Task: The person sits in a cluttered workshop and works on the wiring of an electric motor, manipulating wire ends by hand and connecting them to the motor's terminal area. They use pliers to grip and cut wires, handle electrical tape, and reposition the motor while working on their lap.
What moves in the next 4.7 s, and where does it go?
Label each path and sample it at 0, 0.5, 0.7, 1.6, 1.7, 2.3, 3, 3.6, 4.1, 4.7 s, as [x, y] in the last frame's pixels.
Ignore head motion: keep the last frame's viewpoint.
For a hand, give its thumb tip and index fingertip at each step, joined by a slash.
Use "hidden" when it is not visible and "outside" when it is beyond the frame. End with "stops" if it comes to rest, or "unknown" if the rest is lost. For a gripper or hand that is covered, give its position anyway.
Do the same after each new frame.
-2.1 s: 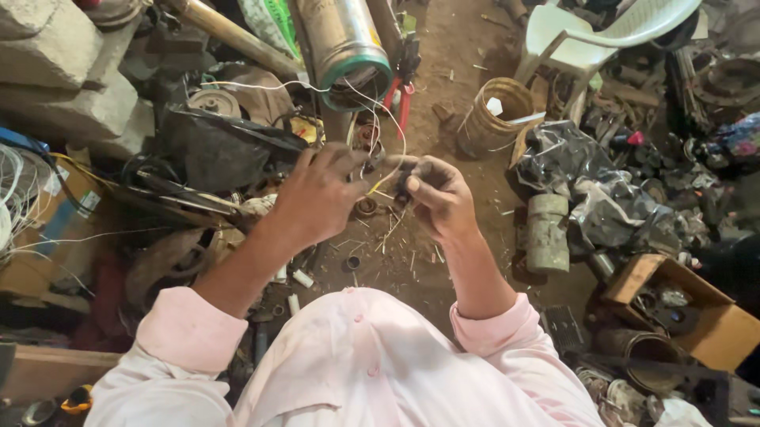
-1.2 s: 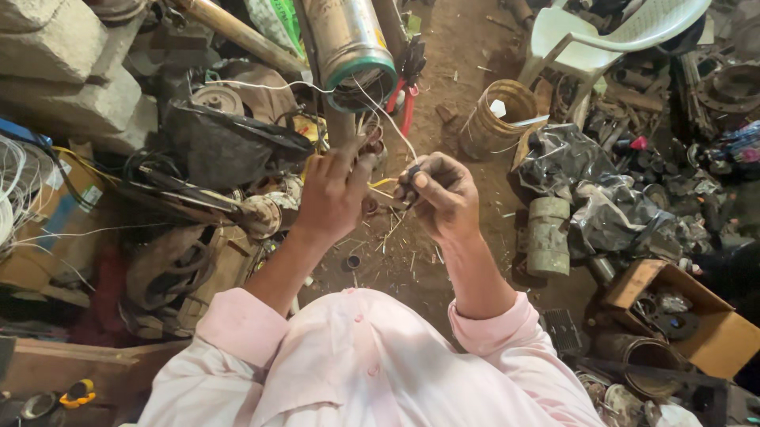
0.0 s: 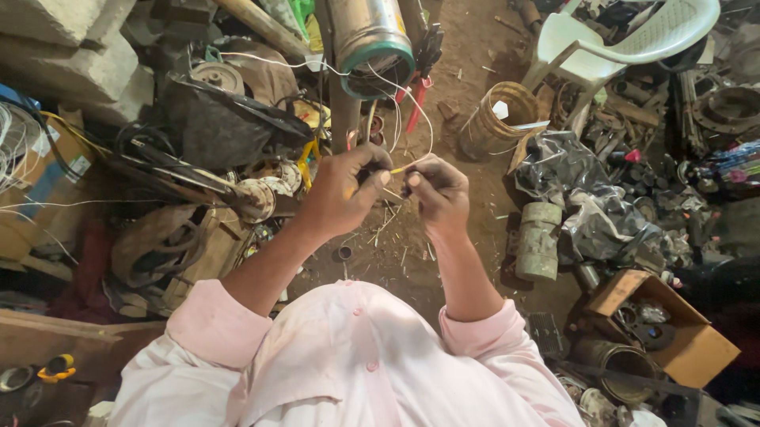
small black piece of electrical tape: [410, 183] hidden hidden [391, 180] [385, 180] [385, 153] [381, 174] [395, 162] [385, 166] [398, 140]
spliced white and yellow wire: [429, 147] [427, 145] [428, 144] [433, 138] [432, 132] [404, 113] [424, 109] [405, 90] [424, 98] [409, 86]
left hand: [383, 176]/[384, 168] [387, 174]/[387, 164] [382, 171]/[382, 165] [389, 179]/[394, 162] [385, 183]/[392, 161] [391, 164]/[391, 165] [385, 167]/[390, 157] [387, 148]/[394, 150] [390, 155]/[393, 145] [402, 140]/[396, 127]
right hand: [410, 174]/[411, 172] [384, 173]/[389, 169] [386, 172]/[389, 170] [403, 185]/[402, 175] [405, 187]/[406, 173] [421, 142]/[410, 107] [424, 164]/[414, 150] [426, 143]/[405, 120] [415, 142]/[417, 132] [423, 134]/[413, 108]

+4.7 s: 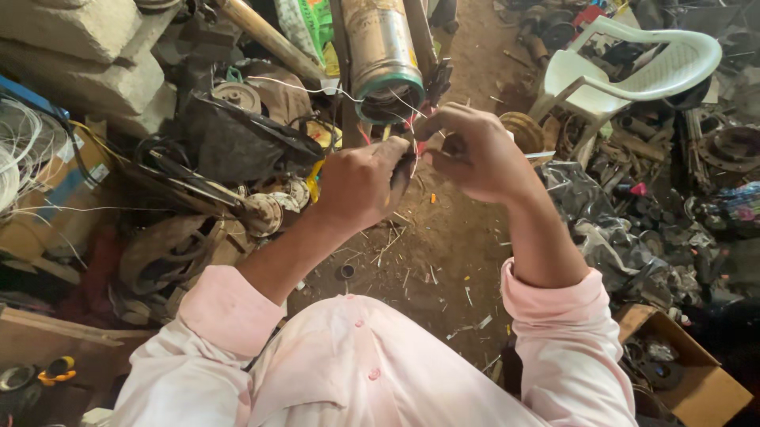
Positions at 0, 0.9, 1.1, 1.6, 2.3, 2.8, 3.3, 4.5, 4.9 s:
small black piece of electrical tape: [406, 163] [417, 166] [419, 159] [415, 142] [414, 161] [410, 136] [412, 166] [415, 164] [420, 165]
spliced white and yellow wire: [418, 114] [440, 110] [448, 120] [411, 105] [440, 112] [406, 108] [436, 115] [424, 109] [441, 130]
left hand: [410, 163]/[405, 150] [410, 154]/[406, 159] [412, 148]/[405, 150] [408, 163]/[405, 151] [409, 145]/[404, 154] [412, 161]/[407, 146] [411, 150]/[410, 158] [412, 147]/[414, 151] [412, 140]/[407, 142]
right hand: [430, 158]/[421, 134] [425, 163]/[430, 144] [423, 166]/[426, 159] [427, 134]/[420, 120] [418, 166]/[417, 159] [417, 129]/[415, 114] [418, 164]/[420, 152] [425, 158]/[421, 138] [427, 182]/[425, 176]

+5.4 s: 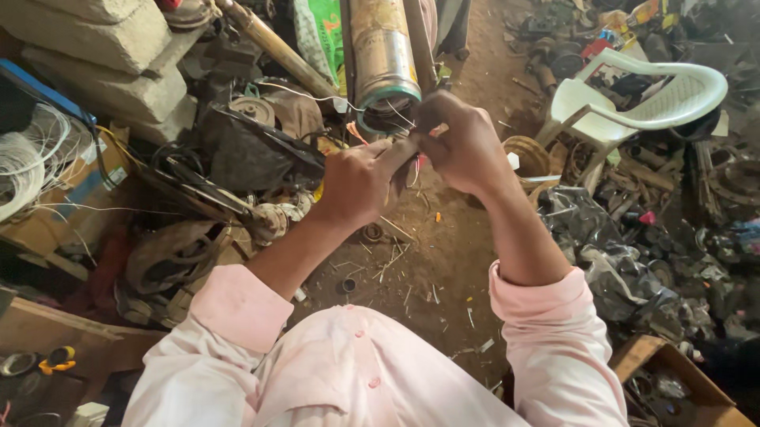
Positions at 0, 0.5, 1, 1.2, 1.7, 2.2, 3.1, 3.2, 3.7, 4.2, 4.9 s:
small black piece of electrical tape: [412, 145] [418, 167] [421, 148] [417, 144] [413, 168] [416, 160] [415, 178] [414, 172] [393, 176] hidden hidden
spliced white and yellow wire: [408, 122] [439, 128] [415, 120] [411, 121] [434, 135] [423, 131] [434, 156] [435, 153] [430, 148] hidden hidden
left hand: [408, 167]/[416, 146] [412, 156]/[413, 165] [413, 168]/[412, 151] [411, 165]/[420, 145] [409, 161]/[407, 167] [404, 173]/[409, 158] [414, 173]/[407, 176] [414, 163]/[406, 166] [415, 178]/[397, 163] [379, 183]/[380, 150] [184, 305]/[199, 308]
right hand: [418, 133]/[417, 114] [417, 171]/[422, 163] [432, 131]/[433, 122] [427, 139]/[425, 127] [418, 177]/[418, 167] [429, 152]/[435, 146] [415, 182]/[413, 182] [417, 180]/[416, 182] [364, 298]/[372, 296] [369, 261]/[376, 249] [215, 308]/[208, 284]

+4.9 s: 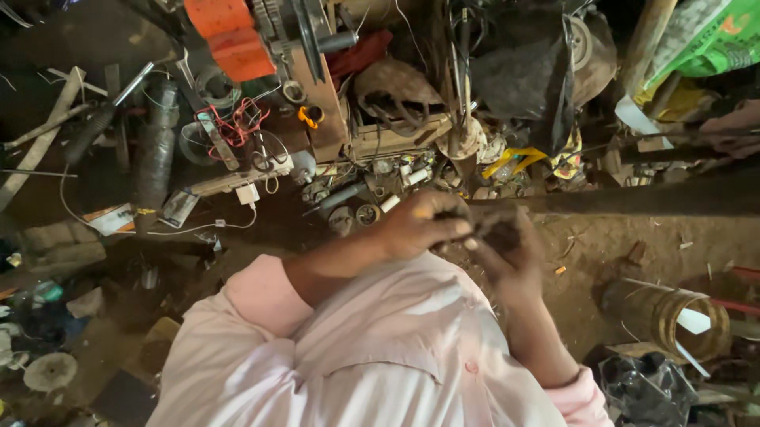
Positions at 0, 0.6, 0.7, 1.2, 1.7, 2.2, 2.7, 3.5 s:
black electrical tape roll: [293, 91] [293, 91] [293, 91] [291, 96] [445, 183] [588, 311] [673, 381] outside
left hand: [468, 228]/[466, 235] [296, 94]/[289, 84] [295, 89]/[286, 74] [289, 88]/[296, 80] [438, 193]/[435, 185] [603, 317]/[620, 312] [694, 328]/[706, 303] [697, 317]/[753, 321]
right hand: [468, 242]/[486, 222] [460, 223]/[471, 203] [466, 227]/[476, 209] [473, 231]/[483, 216] [467, 228]/[481, 206] [583, 331]/[600, 329] [675, 396]/[694, 395] outside

